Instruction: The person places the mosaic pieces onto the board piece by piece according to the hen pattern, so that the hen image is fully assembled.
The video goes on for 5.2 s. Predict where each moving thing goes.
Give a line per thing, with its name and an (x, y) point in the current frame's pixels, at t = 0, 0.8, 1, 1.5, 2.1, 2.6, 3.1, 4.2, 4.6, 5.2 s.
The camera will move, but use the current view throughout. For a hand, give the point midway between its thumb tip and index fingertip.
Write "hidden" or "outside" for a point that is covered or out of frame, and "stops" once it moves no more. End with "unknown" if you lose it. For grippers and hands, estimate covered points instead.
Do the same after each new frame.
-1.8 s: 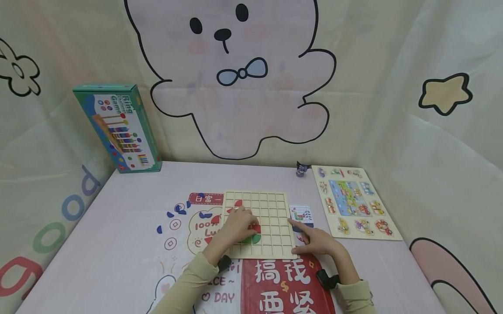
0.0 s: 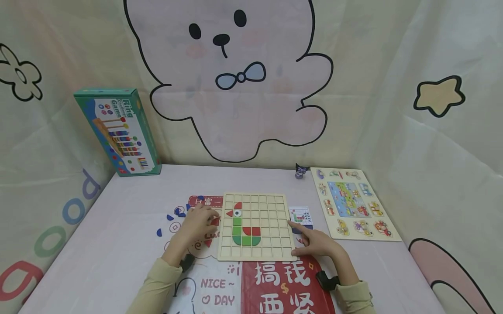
red quarter-circle mosaic piece: (215, 222) (213, 224) (212, 226) (210, 227) (212, 225) (211, 226) (221, 224) (255, 227) (262, 227) (265, 230)
left hand: (221, 223) (220, 229) (218, 229) (214, 231) (218, 230) (216, 228) (227, 226) (261, 229) (268, 230) (270, 232)

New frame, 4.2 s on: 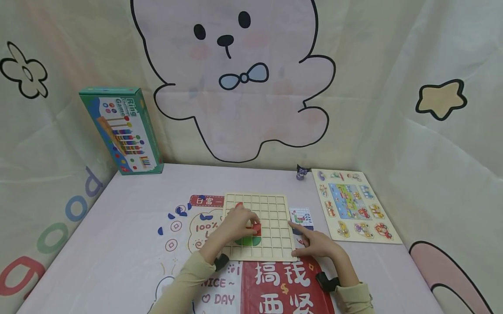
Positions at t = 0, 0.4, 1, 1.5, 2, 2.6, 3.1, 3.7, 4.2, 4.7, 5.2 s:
red quarter-circle mosaic piece: (256, 227) (263, 227) (266, 230) stops
left hand: (262, 229) (268, 230) (271, 232) (270, 233) (263, 233) (244, 236) (224, 237) (213, 245) (214, 244) (216, 243) (218, 246)

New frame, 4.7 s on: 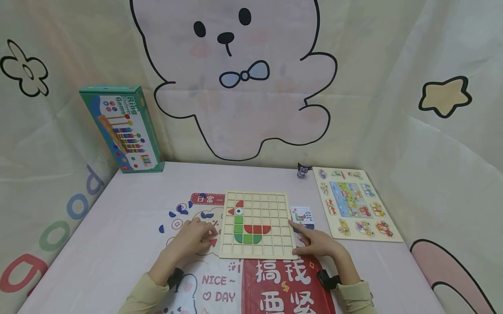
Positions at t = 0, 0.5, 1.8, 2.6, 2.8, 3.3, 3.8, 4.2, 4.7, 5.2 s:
red triangle mosaic piece: (213, 242) (214, 242) (230, 241) (246, 246) (247, 247) stops
left hand: (217, 241) (219, 244) (235, 243) (250, 248) (251, 249) stops

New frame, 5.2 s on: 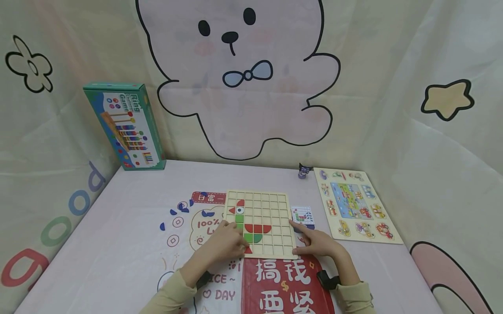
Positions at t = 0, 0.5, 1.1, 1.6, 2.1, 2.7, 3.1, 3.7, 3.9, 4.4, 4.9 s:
blue semicircle mosaic piece: (163, 226) (163, 226) (163, 226) (163, 226) (160, 227) (156, 228) (157, 230) (177, 230) (185, 231) (206, 231) (222, 230)
left hand: (251, 252) (250, 253) (231, 248) (201, 242) (175, 234) (160, 231) (159, 233) (181, 233) (190, 233) (211, 235) (229, 232)

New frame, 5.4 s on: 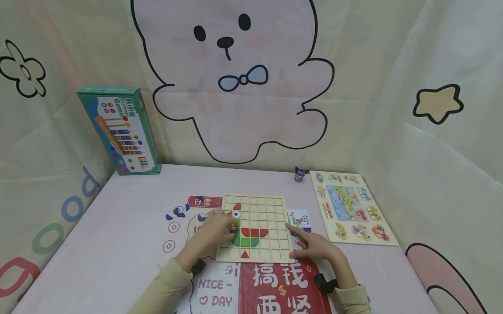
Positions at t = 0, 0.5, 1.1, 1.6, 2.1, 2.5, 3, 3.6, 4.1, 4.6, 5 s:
blue semicircle mosaic piece: (234, 231) (246, 228) (257, 222) (263, 222) stops
left hand: (240, 234) (253, 230) (264, 225) (269, 224) (270, 225) (270, 224) (254, 220) (228, 218) (205, 216) (182, 217) (172, 219)

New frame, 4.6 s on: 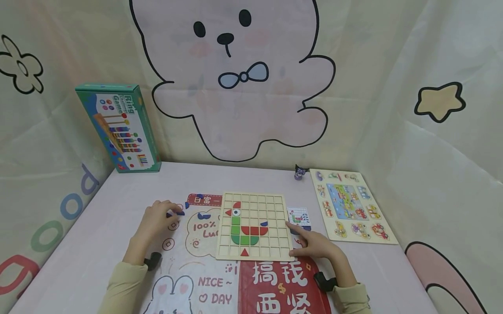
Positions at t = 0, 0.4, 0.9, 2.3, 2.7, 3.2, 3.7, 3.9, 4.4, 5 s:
blue semicircle mosaic piece: (168, 215) (168, 216) (169, 217) (211, 220) (223, 217) (238, 216) (252, 215) (258, 215) (269, 211) (273, 213)
left hand: (181, 215) (172, 217) (173, 219) (217, 221) (229, 219) (245, 218) (258, 217) (264, 216) (274, 214) (278, 215)

